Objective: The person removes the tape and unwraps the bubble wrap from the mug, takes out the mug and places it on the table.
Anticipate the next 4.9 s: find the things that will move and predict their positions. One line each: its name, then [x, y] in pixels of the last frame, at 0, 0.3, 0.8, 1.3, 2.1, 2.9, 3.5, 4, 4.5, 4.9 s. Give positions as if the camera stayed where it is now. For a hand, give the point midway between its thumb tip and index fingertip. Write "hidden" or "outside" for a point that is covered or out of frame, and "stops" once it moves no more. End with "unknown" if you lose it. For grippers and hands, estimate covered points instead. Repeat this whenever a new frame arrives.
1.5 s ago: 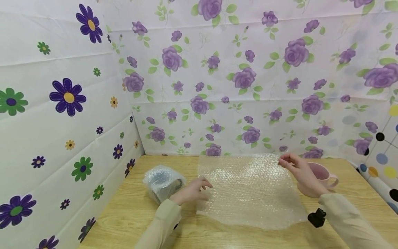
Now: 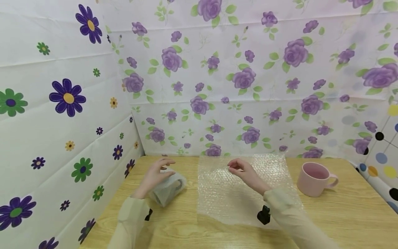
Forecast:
dark blue mug: [166, 188] [166, 188] [166, 188] [166, 188] [166, 188] [166, 188] [164, 186] [165, 185] [166, 180] [170, 178]
folded bubble wrap: [167, 190] [167, 190] [167, 190] [167, 190] [167, 190] [167, 190] [165, 185] [165, 185] [166, 180] [171, 178]
left hand: [174, 166] [165, 166] [151, 165] [146, 168] [144, 176] [147, 179] [148, 179] [149, 178] [150, 173] [155, 168]
right hand: [225, 166] [217, 169] [210, 172] [201, 174] [187, 177] [182, 179] [182, 180] [181, 180] [182, 175] [187, 173]

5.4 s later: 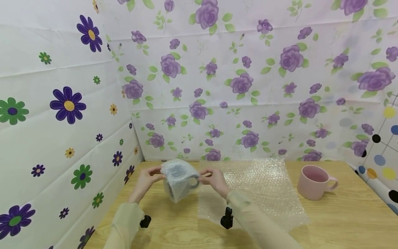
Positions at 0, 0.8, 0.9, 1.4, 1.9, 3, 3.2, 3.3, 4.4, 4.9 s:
dark blue mug: [180, 180] [200, 177] [203, 176] [213, 177] [224, 179] [239, 183] [240, 185] [240, 185] stops
folded bubble wrap: [180, 180] [201, 177] [203, 176] [214, 177] [225, 179] [240, 183] [241, 185] [241, 185] stops
left hand: [164, 170] [184, 167] [187, 167] [197, 168] [208, 169] [222, 175] [223, 176] [224, 177] stops
right hand: [196, 176] [216, 173] [218, 173] [229, 173] [241, 174] [255, 177] [256, 178] [257, 178] [258, 180] [253, 173]

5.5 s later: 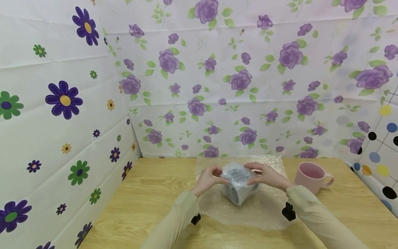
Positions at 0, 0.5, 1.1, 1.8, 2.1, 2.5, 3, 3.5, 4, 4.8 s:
left hand: [223, 176] [219, 175] [222, 185] [225, 186] [226, 187] [224, 184] [226, 187] [226, 187] [226, 188] [225, 183]

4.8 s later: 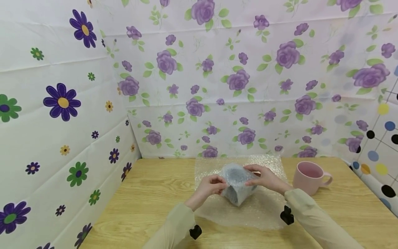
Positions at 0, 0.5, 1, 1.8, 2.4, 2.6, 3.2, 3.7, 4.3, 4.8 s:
left hand: [224, 183] [216, 177] [214, 172] [221, 173] stops
right hand: [241, 174] [241, 174] [241, 174] [241, 173] [241, 171] [242, 169] [247, 162] [254, 157] [254, 155] [254, 159]

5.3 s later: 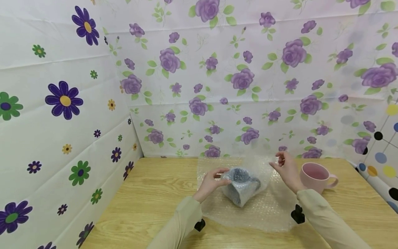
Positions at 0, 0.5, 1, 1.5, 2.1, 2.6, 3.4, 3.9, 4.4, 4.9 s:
left hand: [226, 173] [227, 173] [226, 173] [226, 173] [226, 173] [227, 173] [227, 171] [224, 165] [218, 160] [214, 162]
right hand: [268, 159] [270, 160] [268, 165] [261, 167] [250, 176] [248, 178] stops

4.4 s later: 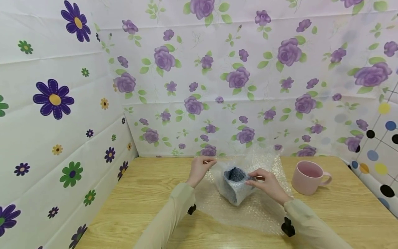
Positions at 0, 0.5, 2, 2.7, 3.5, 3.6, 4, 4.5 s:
left hand: [213, 160] [209, 161] [203, 166] [216, 164] [226, 171] stops

